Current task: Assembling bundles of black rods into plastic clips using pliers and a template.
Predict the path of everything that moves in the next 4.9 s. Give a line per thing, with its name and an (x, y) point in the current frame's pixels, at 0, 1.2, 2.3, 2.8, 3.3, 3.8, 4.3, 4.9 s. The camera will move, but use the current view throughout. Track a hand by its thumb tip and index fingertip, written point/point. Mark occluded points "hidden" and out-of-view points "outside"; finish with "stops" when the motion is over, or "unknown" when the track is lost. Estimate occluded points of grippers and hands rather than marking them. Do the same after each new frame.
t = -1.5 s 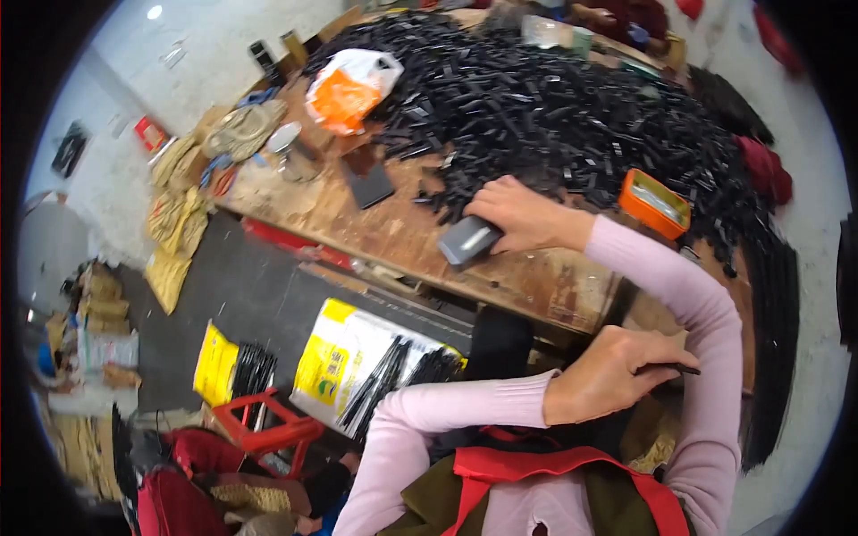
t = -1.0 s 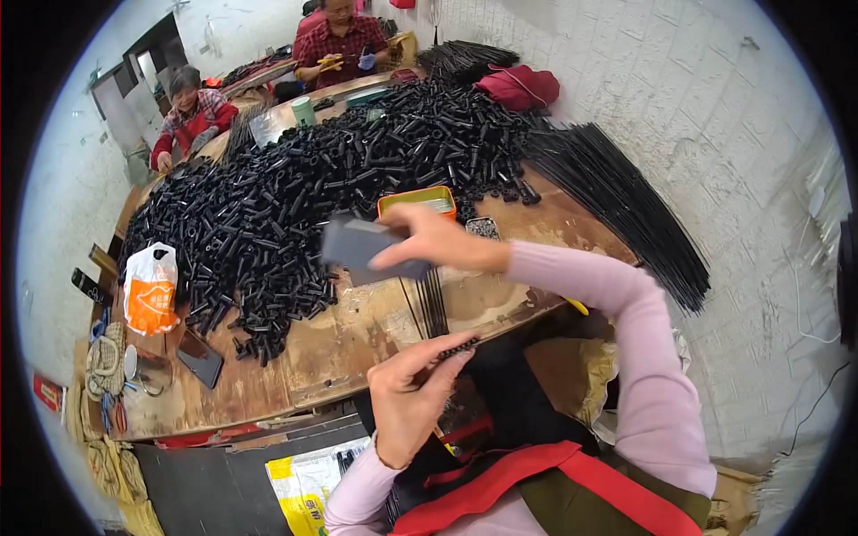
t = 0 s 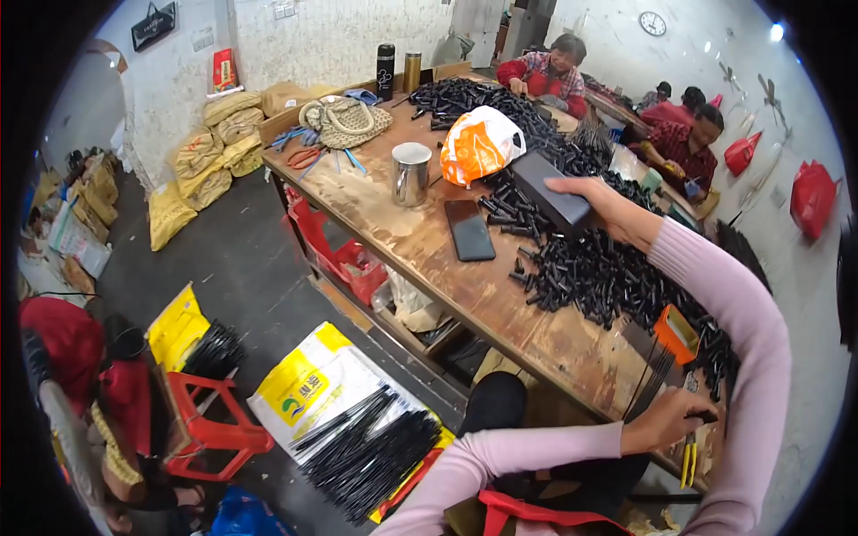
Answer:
bundle of thin black rods: (657, 379) (659, 398) (686, 398) (690, 398) (687, 388) (672, 417) (668, 423) (666, 425)
left hand: (699, 422)/(712, 407) (665, 421)/(691, 431) (677, 430)/(693, 418) (668, 438)/(689, 419) (669, 424)/(684, 407) (686, 408)/(693, 393) stops
right hand: (550, 182)/(550, 200) (522, 142)/(505, 128) (716, 391)/(713, 379) (676, 330)/(674, 326) (668, 328)/(666, 324) (711, 411)/(715, 391) (697, 436)/(706, 406) (705, 430)/(710, 408)

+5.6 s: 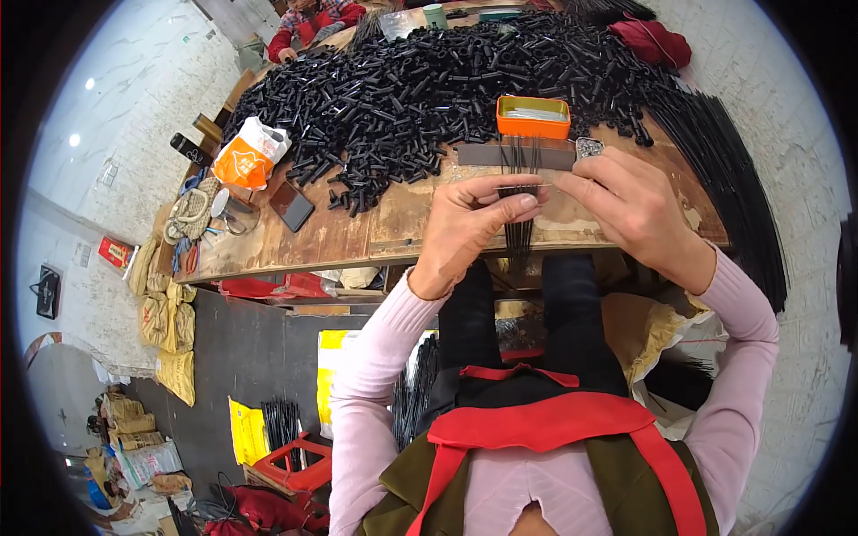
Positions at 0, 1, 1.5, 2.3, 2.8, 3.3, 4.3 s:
thin metal wire: (536, 185) (540, 186) (512, 186) (524, 250) (530, 314) (530, 284) (529, 300)
left hand: (527, 199)/(536, 179) (520, 199)/(529, 179) (518, 204)/(523, 181) (524, 266)/(535, 218) (503, 253)/(545, 218) (513, 241)/(544, 215) (506, 258)/(541, 215)
right hand: (590, 201)/(569, 177) (584, 197)/(564, 177) (567, 205)/(537, 179) (565, 146)/(560, 140) (535, 115)/(535, 113) (544, 108)/(542, 107) (546, 151)/(533, 141)

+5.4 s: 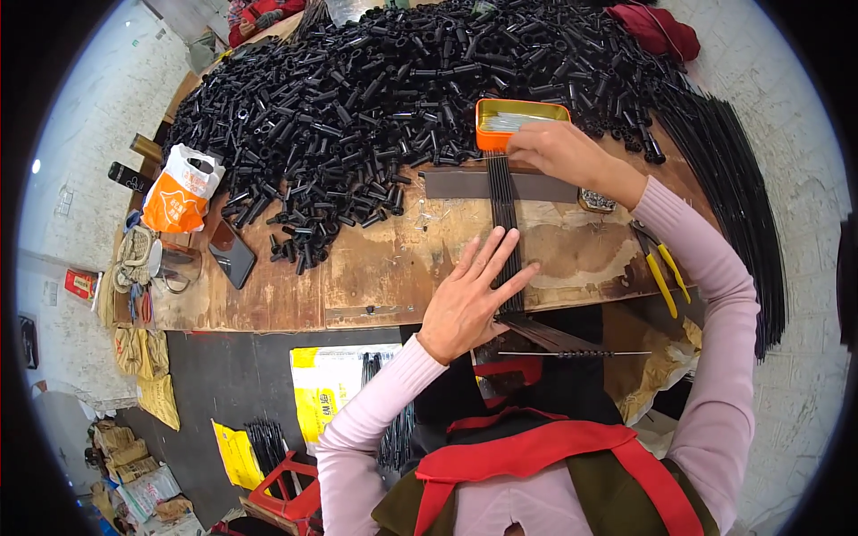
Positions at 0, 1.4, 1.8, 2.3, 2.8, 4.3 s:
bundle of thin black rods: (508, 261) hidden hidden (511, 323) (513, 323) (588, 209)
thin metal wire: (503, 155) (516, 173) (519, 172) (517, 172) (513, 168) hidden
right hand: (520, 152)/(518, 142) (551, 179)/(530, 165) (550, 176)/(532, 164) (533, 168)/(525, 162) (531, 167)/(526, 156) (677, 60)/(607, 98)

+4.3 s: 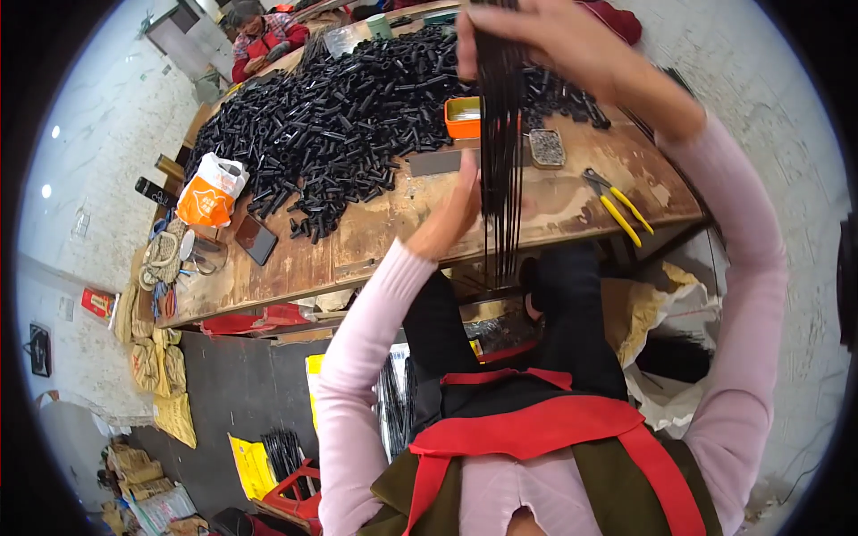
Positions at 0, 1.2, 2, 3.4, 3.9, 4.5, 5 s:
bundle of thin black rods: (500, 134) (505, 214) (493, 264) (523, 381) (505, 389) stops
black plastic notched cap: hidden hidden hidden (632, 308) (411, 261) (432, 285) (433, 287)
black plastic tubular sleeve: hidden hidden hidden (563, 307) (396, 292) (411, 315) (407, 312)
left hand: (489, 166)/(513, 174) (521, 316)/(518, 276) (385, 183)/(386, 176) (602, 308)/(607, 279) (410, 266)/(415, 260) (427, 294)/(437, 285) (426, 287)/(431, 280)
right hand: (464, 22)/(461, 55) (503, 242)/(493, 261) (486, 276)/(479, 278) (503, 299)/(490, 301) (477, 339)/(477, 339) (477, 342)/(475, 336) (475, 346)/(474, 339)

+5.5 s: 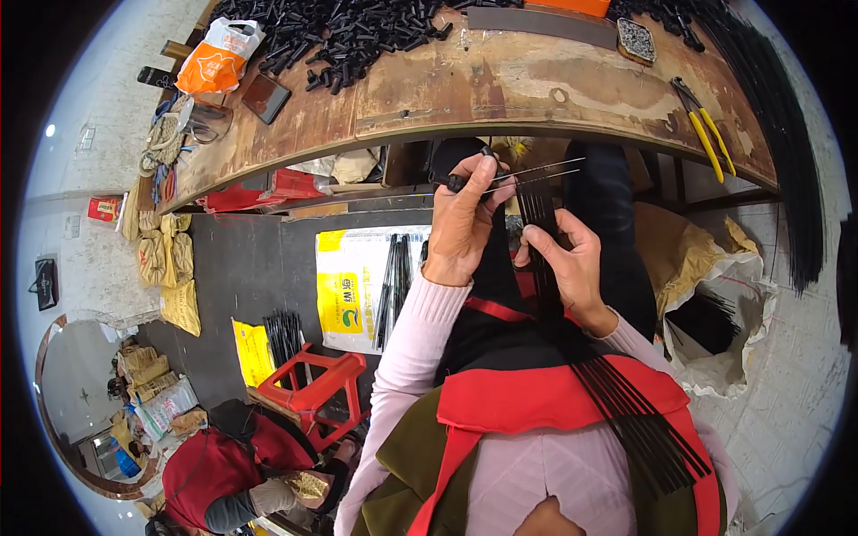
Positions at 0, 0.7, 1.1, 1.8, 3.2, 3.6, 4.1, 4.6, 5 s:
thin metal wire: (536, 167) (537, 167) (538, 162) (526, 169) (517, 172) (530, 175) (520, 175) stops
black plastic notched cap: (492, 162) (501, 165) (507, 167) (502, 172) (500, 176) (510, 196) hidden hidden hidden
black plastic tubular sleeve: (452, 182) (457, 182) (457, 201) (456, 198) (456, 203) (494, 147) (487, 136) stops
left hand: (483, 164)/(488, 161) (494, 168)/(496, 164) (495, 183)/(500, 168) (497, 192)/(499, 168) (473, 175)/(496, 160) (509, 154)/(535, 145) (500, 154)/(499, 135) (501, 157)/(490, 139) (498, 154)/(489, 131)
right hand: (527, 232)/(524, 226) (525, 229)/(524, 226) (522, 228)/(522, 224) (527, 216)/(517, 211) (521, 223)/(503, 207) (524, 231)/(506, 211) (523, 226)/(506, 204) stops

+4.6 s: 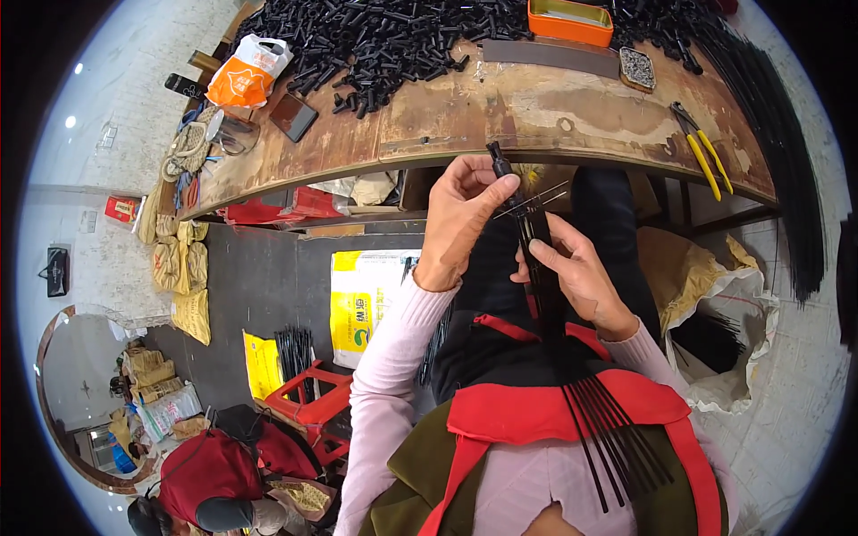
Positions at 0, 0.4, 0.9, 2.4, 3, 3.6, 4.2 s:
bundle of thin black rods: (551, 319) (551, 316) (550, 316) (547, 315) (488, 234) (477, 211) (485, 201)
thin metal wire: (539, 205) (539, 202) (540, 201) (530, 202) (526, 190) (512, 178) (513, 170)
thin metal wire: (531, 200) (532, 195) (534, 194) (528, 197) (523, 185) (509, 173) (509, 165)
black plastic tubular sleeve: (500, 163) (503, 160) (507, 166) (500, 179) (480, 162) (478, 151) (476, 146)
left hand: (512, 181)/(503, 165) (509, 178)/(502, 158) (514, 184)/(506, 165) (502, 210)/(502, 163) (495, 207)/(493, 176) (487, 193)/(489, 160) (488, 193)/(487, 157)
right hand: (532, 243)/(517, 224) (533, 241)/(517, 222) (535, 237)/(519, 219) (530, 238)/(508, 219) (519, 227)/(512, 208) (512, 216)/(499, 204) (508, 211)/(499, 202)

